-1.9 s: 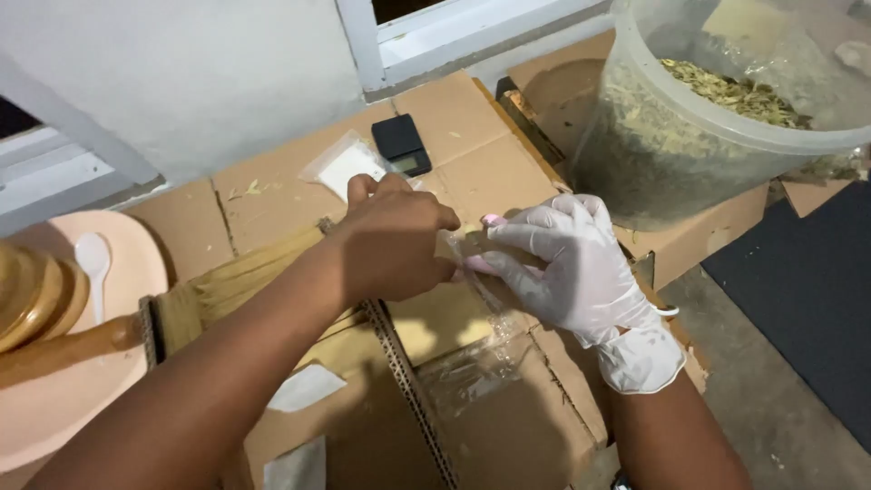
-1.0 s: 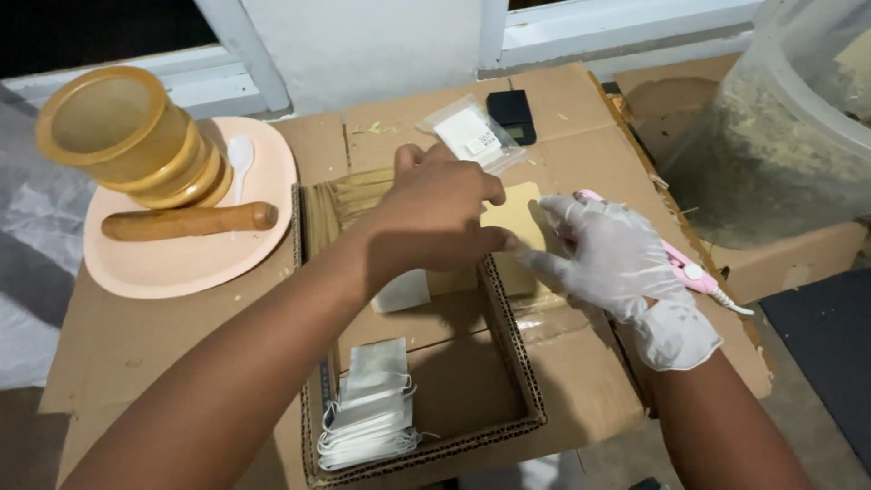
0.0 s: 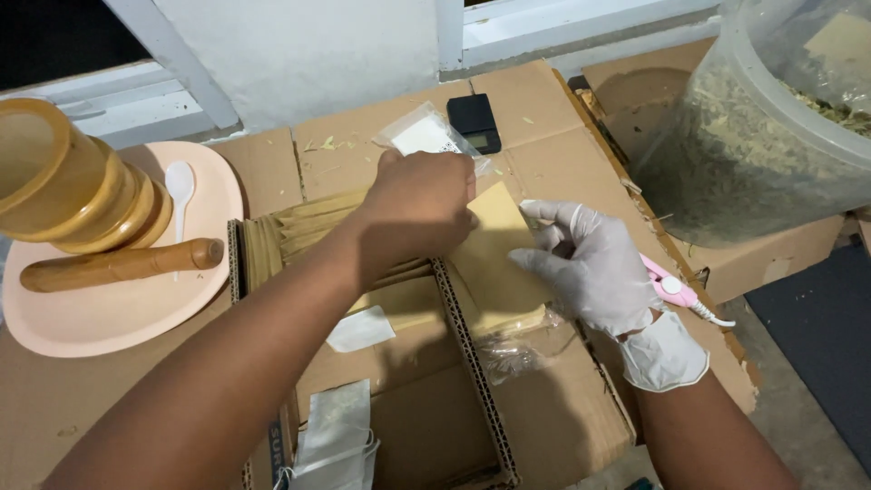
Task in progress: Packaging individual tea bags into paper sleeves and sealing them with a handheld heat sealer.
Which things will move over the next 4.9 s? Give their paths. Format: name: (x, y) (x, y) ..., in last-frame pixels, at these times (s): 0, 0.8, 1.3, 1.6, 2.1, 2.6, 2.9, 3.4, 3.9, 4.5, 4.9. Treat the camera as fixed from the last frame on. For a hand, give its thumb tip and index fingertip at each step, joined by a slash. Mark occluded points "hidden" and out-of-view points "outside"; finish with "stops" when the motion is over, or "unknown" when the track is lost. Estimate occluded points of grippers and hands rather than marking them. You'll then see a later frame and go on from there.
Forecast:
brown paper sleeve: (493, 252) (402, 220) (325, 315) (270, 268) (317, 305) (318, 331) (330, 322) (318, 325) (322, 326) stops
left hand: (463, 215)/(460, 206) (342, 270)/(321, 218) (304, 317)/(312, 225) (222, 279)/(207, 206) (250, 343)/(220, 223) (314, 318)/(313, 263) (333, 312)/(312, 277) (328, 320)/(307, 258) (327, 311)/(296, 277) (320, 320)/(313, 278) (319, 315)/(294, 303)
right hand: (515, 262)/(525, 218) (439, 201)/(454, 126) (345, 287)/(276, 219) (330, 272)/(320, 164) (373, 254)/(348, 206) (335, 309)/(312, 221) (336, 291)/(311, 230) (342, 287)/(322, 229) (340, 303)/(319, 232) (339, 302)/(312, 239) (339, 300)/(312, 241)

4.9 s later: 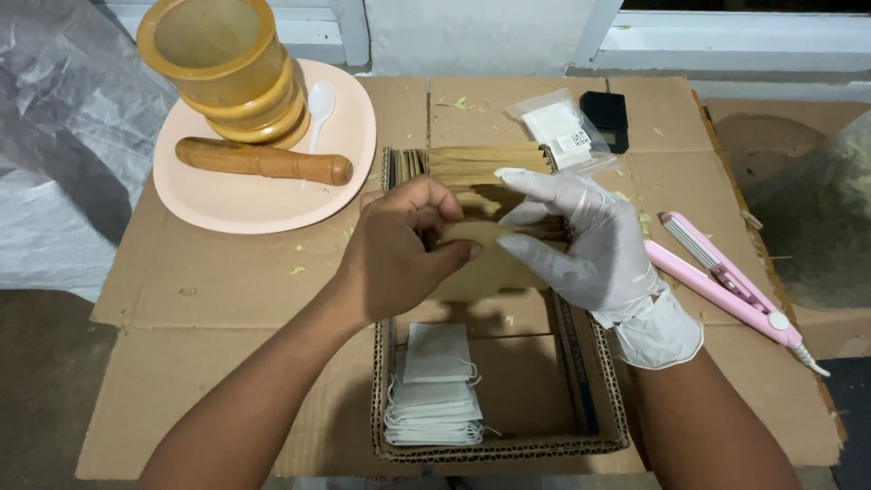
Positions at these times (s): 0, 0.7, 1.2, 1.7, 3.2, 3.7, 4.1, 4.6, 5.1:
brown paper sleeve: (482, 261) (476, 259) (486, 221) (501, 217) (498, 226) (502, 219) stops
left hand: (475, 248)/(459, 230) (478, 250)/(445, 221) (481, 271)/(462, 208) (472, 260)/(476, 192) (502, 304)/(468, 181) (524, 289)/(471, 166) (526, 286)/(475, 163) (514, 273)/(460, 179) (508, 300)/(463, 179)
right hand: (503, 238)/(506, 176) (498, 246)/(500, 225) (526, 202)/(536, 209) (549, 193)/(551, 187) (520, 256)/(520, 203) (534, 206)/(533, 190) (543, 211)/(547, 190) (540, 208)/(537, 191) (538, 200)/(537, 191)

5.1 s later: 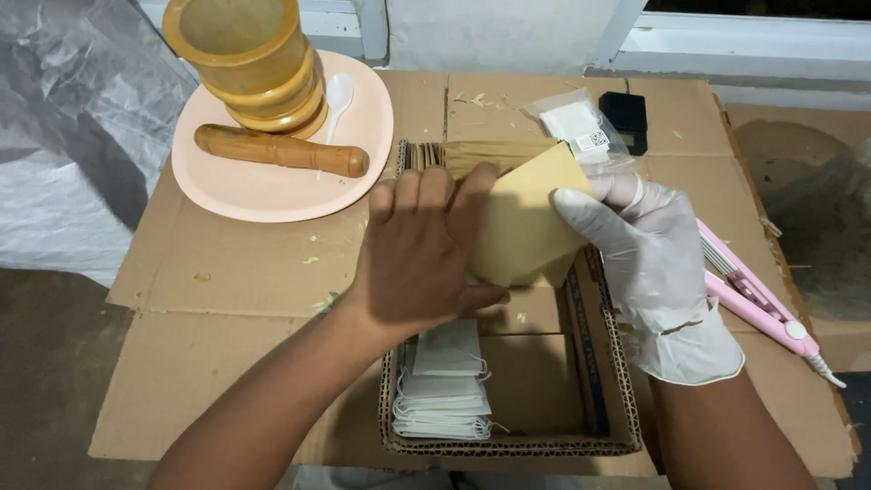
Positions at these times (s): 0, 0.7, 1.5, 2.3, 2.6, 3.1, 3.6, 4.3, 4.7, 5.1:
brown paper sleeve: (525, 218) (513, 227) (513, 236) (498, 245) (498, 243) (494, 245) (484, 247) stops
left hand: (522, 298)/(485, 173) (524, 286)/(494, 168) (527, 315)/(503, 173) (525, 303)/(494, 190) (537, 310)/(491, 184) (536, 305)/(490, 196) (524, 309)/(458, 189) (524, 277)/(447, 206) (522, 283)/(458, 216) (526, 283)/(458, 210)
right hand: (559, 197)/(559, 188) (525, 260)/(520, 234) (530, 242)/(538, 244) (496, 248)/(529, 266) (502, 248)/(535, 263) (495, 258)/(546, 272) (484, 263)/(485, 256) (513, 242)/(488, 234) (526, 230)/(493, 220) (522, 232)/(512, 217)

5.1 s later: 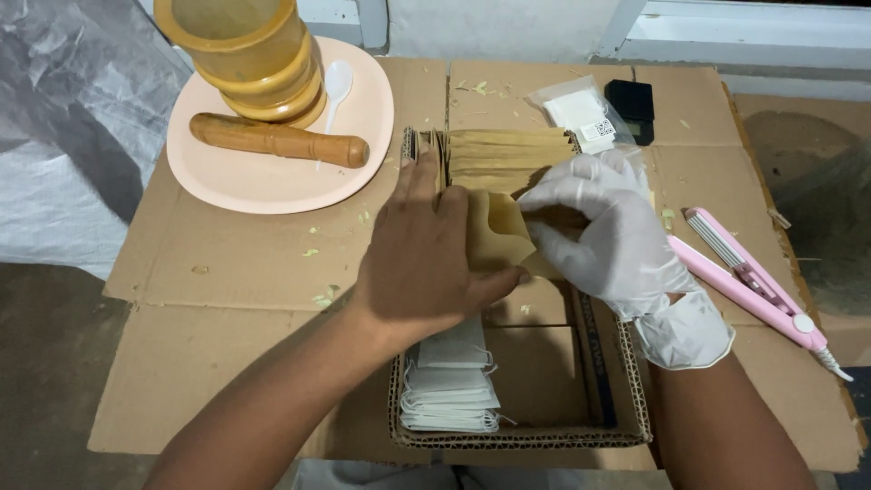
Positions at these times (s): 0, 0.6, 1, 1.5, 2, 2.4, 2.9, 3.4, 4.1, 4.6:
white filled tea bag: hidden (536, 237) (554, 170) (567, 167) (544, 184) (541, 179) (543, 177) (545, 180) (532, 187) (536, 191)
right hand: (529, 224)/(519, 209) (538, 217)/(547, 220) (608, 171)/(580, 164) (569, 195)/(600, 137) (539, 213)/(566, 154) (525, 223)/(559, 160) (571, 205)/(593, 140) (573, 188)/(595, 150) (552, 216)/(562, 182) (567, 198)/(575, 155)

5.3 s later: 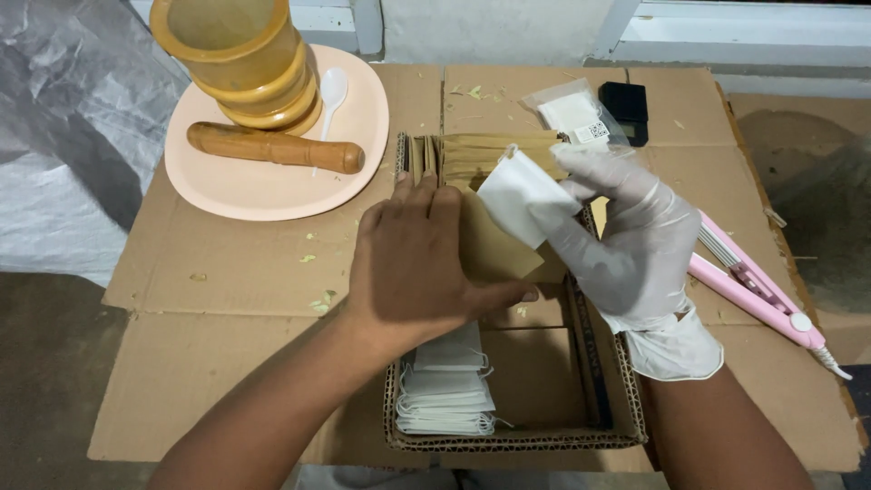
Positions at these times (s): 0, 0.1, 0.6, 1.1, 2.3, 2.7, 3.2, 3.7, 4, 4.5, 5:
white filled tea bag: (524, 197) (522, 200) (514, 207) (510, 208) (502, 209) (500, 209) (502, 205) (506, 205) stops
left hand: (540, 289)/(449, 205) (539, 289)/(449, 200) (538, 292)/(447, 195) (538, 284)/(449, 194) (537, 288)/(446, 193) (537, 292)/(444, 192) (513, 248)/(460, 206) (453, 205)/(458, 217) (451, 208)/(462, 215) (457, 204)/(466, 212) (458, 204)/(462, 218)
right hand: (543, 207)/(564, 158) (537, 212)/(556, 168) (522, 220)/(530, 190) (538, 216)/(542, 182) (510, 227)/(517, 209) (521, 226)/(525, 197) (528, 213)/(536, 171) (535, 210)/(542, 162) (530, 210)/(536, 164) (534, 210)/(543, 164) (539, 210)/(545, 165)

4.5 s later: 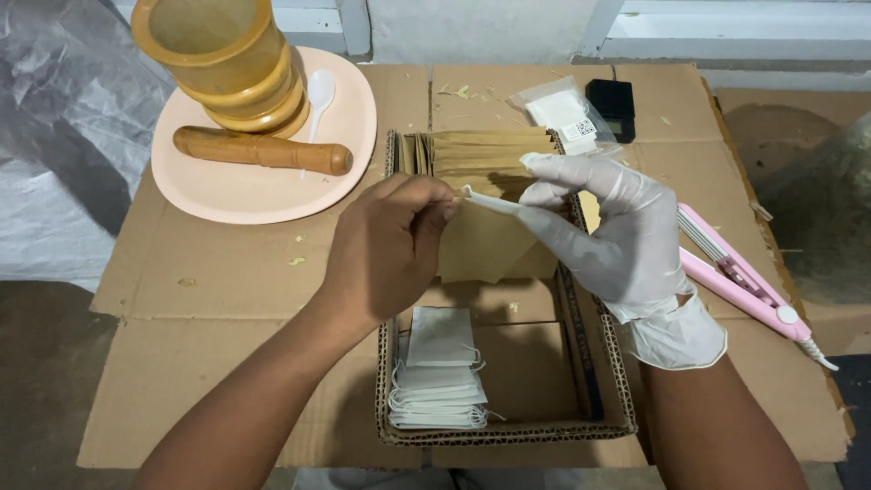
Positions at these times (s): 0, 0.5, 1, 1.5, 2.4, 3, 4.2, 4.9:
brown paper sleeve: (490, 242) (491, 242) (490, 246) (499, 224) (498, 221) (501, 240) (492, 259) (489, 260)
white filled tea bag: (493, 204) (495, 205) (503, 217) (546, 182) (544, 156) (521, 178) (508, 211) (512, 210)
left hand: (444, 203)/(454, 211) (445, 203)/(449, 217) (455, 219)/(470, 221) (514, 280)/(478, 179) (453, 272)/(471, 207) (483, 264)/(494, 218) (463, 250)/(463, 257) (462, 247)/(459, 261)
right hand: (521, 208)/(528, 162) (525, 208)/(530, 164) (509, 238)/(518, 175) (542, 209)/(571, 146) (560, 192)/(584, 135) (549, 212)/(553, 164) (509, 248)/(521, 173) (509, 256)/(520, 176)

